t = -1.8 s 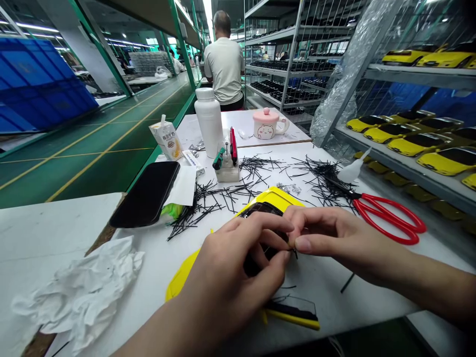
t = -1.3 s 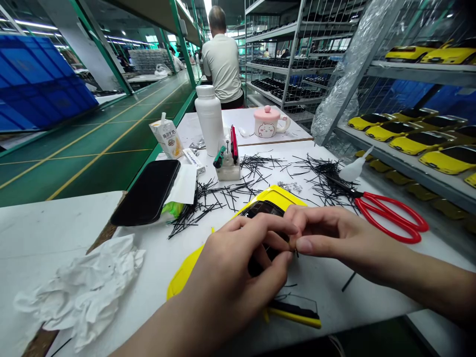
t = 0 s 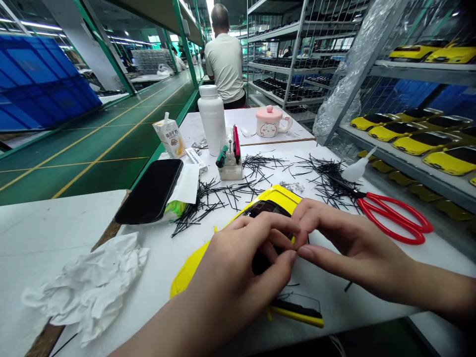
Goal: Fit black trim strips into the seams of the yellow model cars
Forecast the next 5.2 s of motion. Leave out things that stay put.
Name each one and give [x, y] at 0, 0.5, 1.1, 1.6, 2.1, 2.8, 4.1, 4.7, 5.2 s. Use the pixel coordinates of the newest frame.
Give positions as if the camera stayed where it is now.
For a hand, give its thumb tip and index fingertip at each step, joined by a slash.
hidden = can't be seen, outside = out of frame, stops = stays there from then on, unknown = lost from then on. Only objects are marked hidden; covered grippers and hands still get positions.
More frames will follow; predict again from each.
yellow model car: [244, 254] [245, 255] [245, 255] [245, 256] [245, 260] [249, 265] [245, 271] [242, 274] [245, 268]
thin black trim strip: [296, 249] [299, 250] [306, 247] [311, 250] [289, 253] [326, 280] hidden hidden [298, 267]
left hand: [289, 254]/[302, 242] [286, 257]/[297, 252] [275, 250]/[286, 249] [280, 251]/[290, 248] [282, 250]/[287, 247] [273, 250]/[280, 230] [256, 216]/[261, 201] [260, 233]/[275, 227] [289, 268]/[293, 267]
right hand: [298, 252]/[302, 255] [302, 255]/[305, 257] [320, 242]/[326, 246] [339, 251]/[342, 257] [293, 254]/[292, 259] [303, 281]/[292, 287] [290, 282]/[273, 283] [285, 291]/[289, 302] [301, 263]/[300, 268]

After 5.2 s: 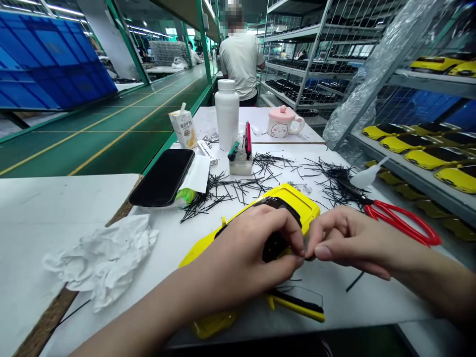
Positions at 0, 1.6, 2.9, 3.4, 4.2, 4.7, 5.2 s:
yellow model car: [253, 255] [238, 260] stops
red-handled scissors: [384, 211] hidden [390, 265] [389, 267] stops
thin black trim strip: [305, 259] [294, 252] [293, 255] stops
left hand: [296, 259]/[300, 257] [288, 240]/[270, 245] [288, 244]/[268, 246] [284, 244]/[267, 247] [287, 246]/[270, 249] [289, 247]/[268, 250] [286, 244]/[266, 246]

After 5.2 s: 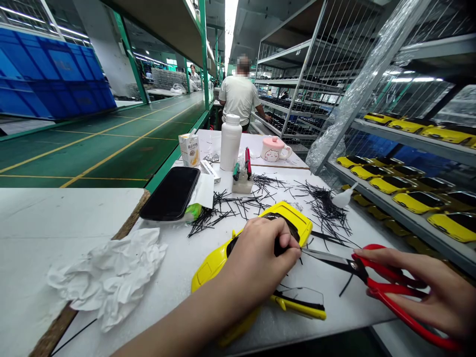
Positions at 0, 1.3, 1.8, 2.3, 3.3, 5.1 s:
red-handled scissors: [373, 274] [374, 276] [373, 277] [372, 277] [370, 278] [381, 252]

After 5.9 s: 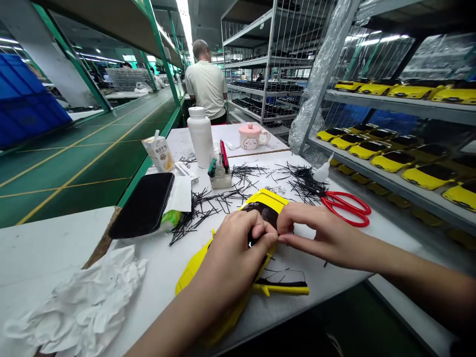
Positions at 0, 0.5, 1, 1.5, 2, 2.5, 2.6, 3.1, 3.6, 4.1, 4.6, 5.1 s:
red-handled scissors: [339, 203] [339, 203] [339, 203] [339, 203] [338, 202] [385, 277] [382, 277] [363, 268] [362, 263] [360, 260] stops
thin black trim strip: [277, 239] [279, 236] [279, 237] [281, 238] [280, 238] [282, 236] [283, 236] [283, 238] [282, 234] [279, 231] stops
left hand: [274, 233]/[255, 242] [263, 240]/[258, 249] [260, 241]/[259, 251] [267, 235]/[260, 246] [266, 233]/[256, 243] [270, 231]/[255, 243] [270, 230]/[256, 242] [270, 231]/[256, 243] [271, 233]/[256, 242] [271, 233]/[259, 241] stops
right hand: [280, 241]/[284, 242] [286, 232]/[292, 238] [287, 232]/[288, 236] [310, 208]/[306, 205] [347, 207]/[347, 206] [380, 297]/[360, 265] [376, 303]/[354, 268] [353, 293]/[343, 266] [360, 291]/[342, 256] [349, 268]/[339, 253] [350, 270]/[340, 253] [355, 264]/[344, 255]

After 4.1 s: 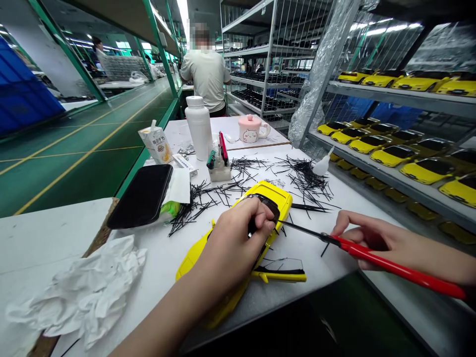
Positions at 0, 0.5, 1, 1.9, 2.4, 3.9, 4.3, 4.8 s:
red-handled scissors: [356, 249] [353, 248] [356, 248] [330, 198] stops
small white glue bottle: [322, 166] [322, 166] [322, 166] [324, 163] [334, 161] [297, 232] [298, 231] [341, 217]
left hand: [269, 224]/[257, 231] [269, 223]/[257, 231] [269, 222]/[258, 230] [265, 224]/[255, 224] [258, 242]/[262, 247] [254, 225]/[260, 230] stops
right hand: [345, 258]/[335, 243] [345, 259]/[336, 244] [350, 254]/[339, 246] [314, 163]/[315, 156] [323, 162]/[330, 154] [277, 223]/[279, 238] [277, 223]/[278, 239] [319, 207]/[312, 214]

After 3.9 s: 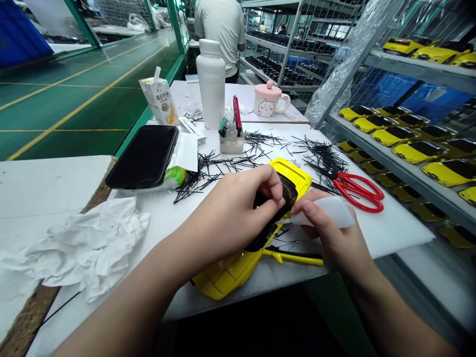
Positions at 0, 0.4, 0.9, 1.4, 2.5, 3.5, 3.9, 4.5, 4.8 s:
small white glue bottle: [327, 213] [327, 213] [394, 201] hidden [354, 160] stops
black tweezers: [324, 188] [324, 188] [324, 188] [324, 188] [413, 162] [346, 214] [337, 211] [334, 210] [333, 208]
left hand: [272, 200]/[279, 206] [273, 202]/[279, 207] [275, 201]/[278, 205] [284, 208]/[289, 215] [288, 210]/[297, 201] [263, 190]/[278, 182] [259, 186]/[273, 181] stops
right hand: [298, 202]/[294, 218] [298, 202]/[293, 219] [356, 188]/[341, 196] unknown

